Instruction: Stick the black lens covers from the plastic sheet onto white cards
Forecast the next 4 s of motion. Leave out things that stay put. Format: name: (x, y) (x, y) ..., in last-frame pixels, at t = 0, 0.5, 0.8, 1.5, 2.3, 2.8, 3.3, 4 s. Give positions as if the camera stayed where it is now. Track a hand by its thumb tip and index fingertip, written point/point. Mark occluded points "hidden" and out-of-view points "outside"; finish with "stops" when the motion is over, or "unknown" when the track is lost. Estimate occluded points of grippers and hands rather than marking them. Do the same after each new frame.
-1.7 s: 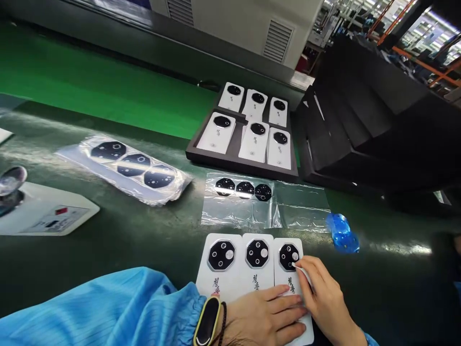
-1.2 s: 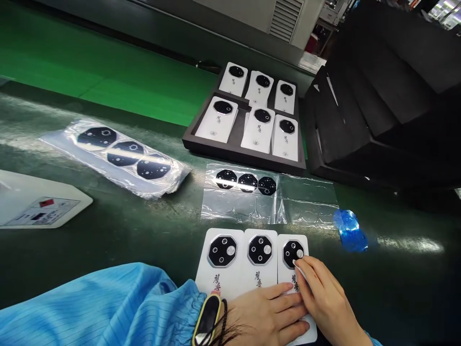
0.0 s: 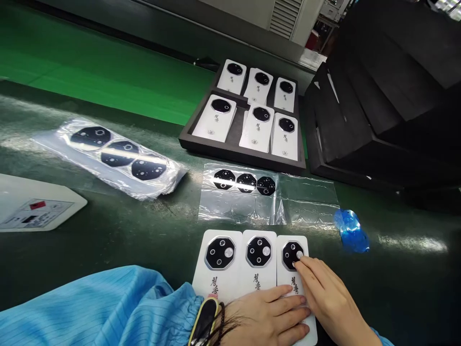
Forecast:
white wiping cloth: (300, 257) (298, 267) (290, 261) hidden hidden (312, 284) (263, 269) (257, 270)
left hand: (298, 339)/(307, 327) (298, 336)/(306, 327) (299, 334)/(308, 326) (296, 337)/(306, 326) (296, 338)/(307, 327) (312, 344)/(315, 332) (268, 342)/(279, 325) (264, 342)/(278, 325)
right hand: (311, 273)/(292, 265) (297, 262)/(286, 258) (296, 264)/(283, 256) (299, 262)/(283, 260) (299, 260)/(286, 269) (305, 271)/(301, 280) (265, 268)/(255, 262) (263, 267)/(248, 266)

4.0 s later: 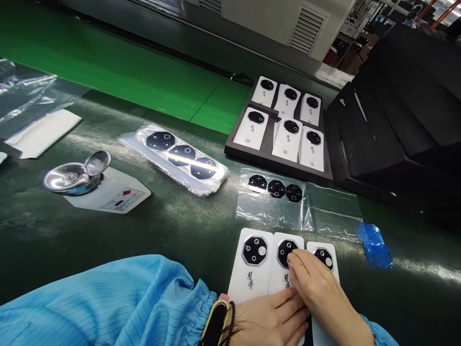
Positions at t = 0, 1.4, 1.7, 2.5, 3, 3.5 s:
white wiping cloth: (291, 268) hidden hidden (344, 267) (358, 271) (313, 267)
left hand: (304, 333)/(311, 322) (301, 330)/(308, 320) (302, 332)/(308, 321) (292, 336)/(306, 320) (294, 328)/(308, 321) unknown
right hand: (297, 266)/(282, 264) (294, 255)/(281, 262) (292, 255)/(280, 260) (335, 248)/(333, 258) (348, 251)/(347, 264) (315, 260)/(302, 261)

